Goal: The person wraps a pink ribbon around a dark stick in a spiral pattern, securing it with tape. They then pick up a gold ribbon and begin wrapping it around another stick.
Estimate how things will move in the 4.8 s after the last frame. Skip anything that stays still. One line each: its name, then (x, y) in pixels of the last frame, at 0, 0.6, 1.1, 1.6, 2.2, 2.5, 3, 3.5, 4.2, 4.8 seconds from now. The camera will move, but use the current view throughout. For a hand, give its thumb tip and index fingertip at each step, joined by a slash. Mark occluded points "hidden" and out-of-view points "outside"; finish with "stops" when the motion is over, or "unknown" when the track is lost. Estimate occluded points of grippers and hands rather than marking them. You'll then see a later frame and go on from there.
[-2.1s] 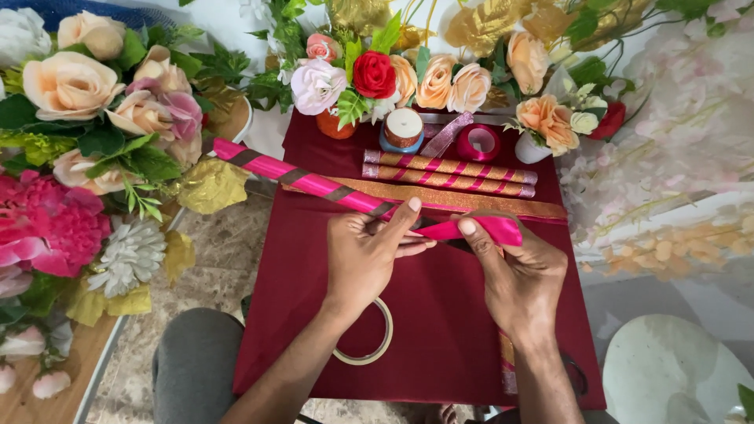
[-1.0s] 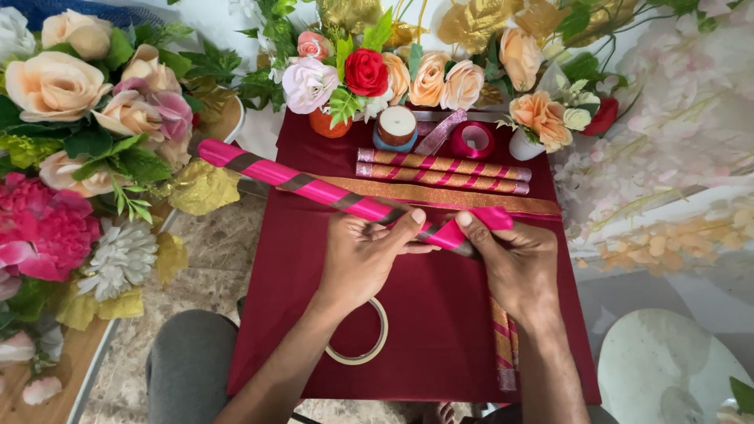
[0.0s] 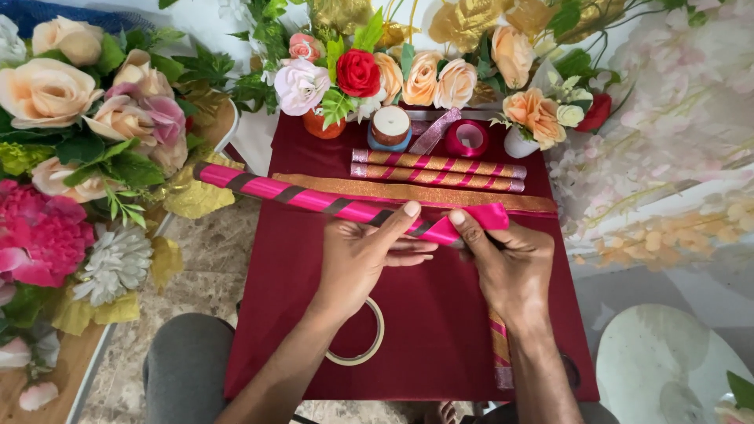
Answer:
dark stick: (336, 207) (331, 207) (334, 208) (332, 207) (328, 210) (341, 206) (329, 209) (331, 214) (320, 214) (326, 226)
pink satin ribbon: (356, 212) (341, 209) (344, 210) (349, 213) (351, 218) (356, 210) (349, 214) (352, 219) (316, 212) (321, 225)
left hand: (418, 214)/(415, 221) (398, 199)/(395, 225) (404, 205)/(402, 222) (407, 213)/(404, 221) (411, 218)/(408, 221) (411, 206)/(411, 213) (408, 217)/(404, 215) (428, 228)/(424, 219) (437, 254)/(430, 233) (448, 263)/(439, 225)
right hand: (449, 216)/(451, 219) (435, 238)/(437, 240) (456, 223)/(456, 236) (457, 221)/(455, 230) (451, 223)/(448, 235) (452, 220)/(453, 238) (444, 223)/(446, 238) (442, 228)/(445, 239) (449, 235)/(444, 237) (456, 230)/(454, 254)

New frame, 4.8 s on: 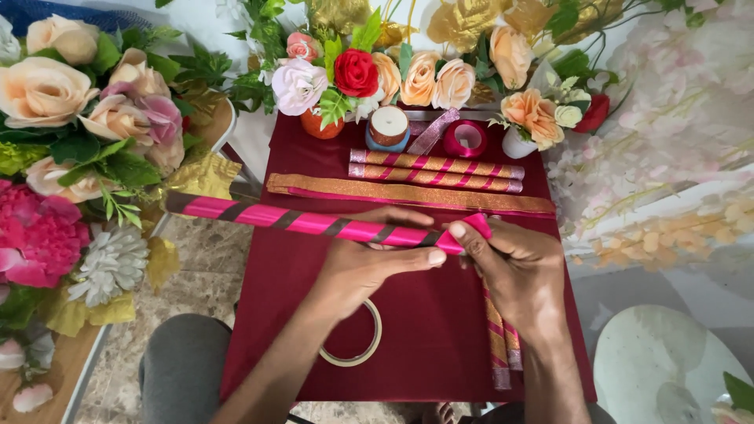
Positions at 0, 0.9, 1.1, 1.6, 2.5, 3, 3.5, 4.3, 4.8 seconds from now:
dark stick: (324, 226) (312, 231) (308, 232) (321, 232) (306, 225) (305, 227) (306, 232) (307, 238) (288, 240)
pink satin ribbon: (318, 225) (312, 231) (308, 232) (321, 232) (306, 225) (308, 227) (313, 233) (310, 238) (295, 241)
left hand: (446, 264)/(437, 226) (446, 267)/(434, 238) (440, 266)/(431, 235) (441, 239)/(438, 224) (427, 225)/(419, 235) (428, 234)/(422, 237) (436, 252)/(433, 234) (458, 260)/(446, 236) (443, 270)/(433, 245)
right hand: (454, 231)/(452, 255) (460, 233)/(453, 229) (460, 231)/(452, 230) (467, 230)/(458, 244) (459, 224)/(453, 231) (458, 228)/(452, 239) (465, 241)/(454, 241) (458, 243)/(451, 242) (470, 251)/(446, 258)

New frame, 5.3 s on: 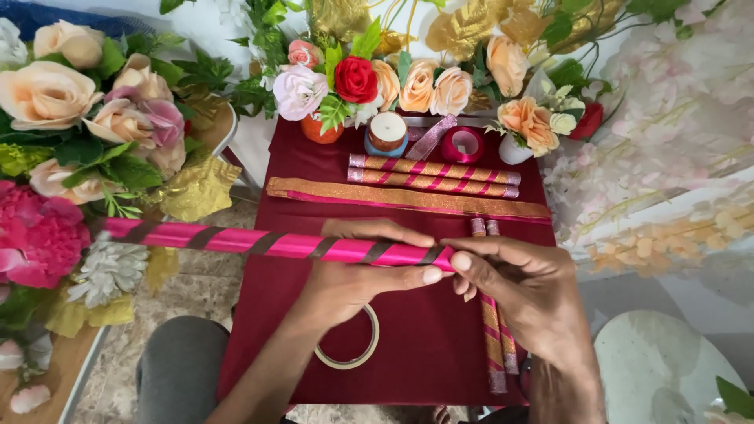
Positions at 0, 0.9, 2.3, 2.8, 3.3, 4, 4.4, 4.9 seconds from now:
dark stick: (277, 244) (323, 242) (386, 297) (388, 299) (337, 277) (317, 263) stops
pink satin ribbon: (287, 245) (320, 242) (399, 303) (402, 305) (352, 284) (335, 270) stops
small piece of clear tape: hidden hidden outside outside outside (493, 317) (488, 317) (486, 314)
left hand: (437, 277)/(430, 240) (448, 271)/(454, 268) (471, 342)/(471, 329) (480, 350)/(482, 331) (490, 343)/(485, 329) (478, 317)/(473, 304) stops
right hand: (459, 265)/(451, 244) (464, 291)/(463, 258) outside outside (604, 407)/(605, 405) (501, 321)/(504, 325) (497, 321)/(502, 322) (494, 320)/(499, 317)

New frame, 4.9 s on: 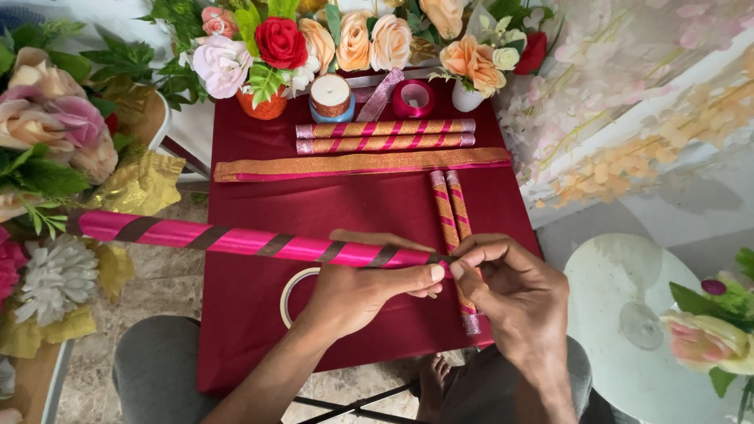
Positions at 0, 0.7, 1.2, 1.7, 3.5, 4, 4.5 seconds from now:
dark stick: (269, 244) (283, 239) (267, 221) (243, 219) (199, 252) (279, 281) (328, 302)
pink satin ribbon: (292, 247) (301, 245) (257, 215) (251, 226) (201, 263) (277, 289) (328, 302)
gold glitter ribbon: (363, 161) (363, 161) (363, 161) (363, 161) (384, 149) (434, 206) (486, 265)
small piece of clear tape: (448, 266) (459, 290) hidden hidden hidden hidden hidden
left hand: (437, 271)/(433, 257) (445, 303)/(448, 287) (422, 308)/(424, 297) (131, 176)/(218, 147) (152, 134)/(201, 189) (285, 169)/(325, 209) (361, 221)/(378, 254)
right hand: (456, 270)/(460, 266) (464, 275)/(452, 292) (439, 299)/(435, 302) (380, 315)/(387, 305) (350, 81)/(343, 81) unknown

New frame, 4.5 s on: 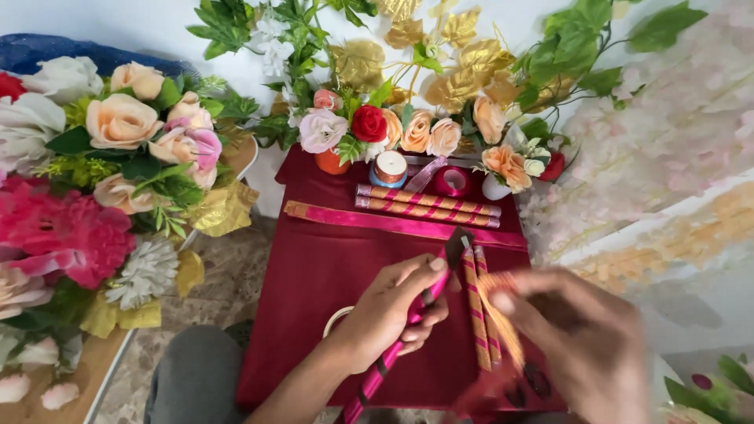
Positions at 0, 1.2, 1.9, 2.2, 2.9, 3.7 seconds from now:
dark stick: (406, 324) (433, 292) (440, 289) (436, 288) (439, 284) (446, 320)
pink satin ribbon: (406, 324) (441, 281) (448, 278) (443, 278) (446, 274) (439, 330)
gold glitter ribbon: (504, 330) (462, 325) (462, 327) (459, 327) (456, 323) (430, 327)
left hand: (445, 264)/(449, 293) (467, 279)/(462, 305) (467, 280)/(479, 278) (466, 279)/(478, 270) (465, 274)/(476, 277) (460, 305)/(425, 352)
right hand: (503, 306)/(508, 301) (471, 274)/(477, 275) (473, 281)/(475, 245) (472, 278)/(474, 245) (472, 277)/(473, 246) outside

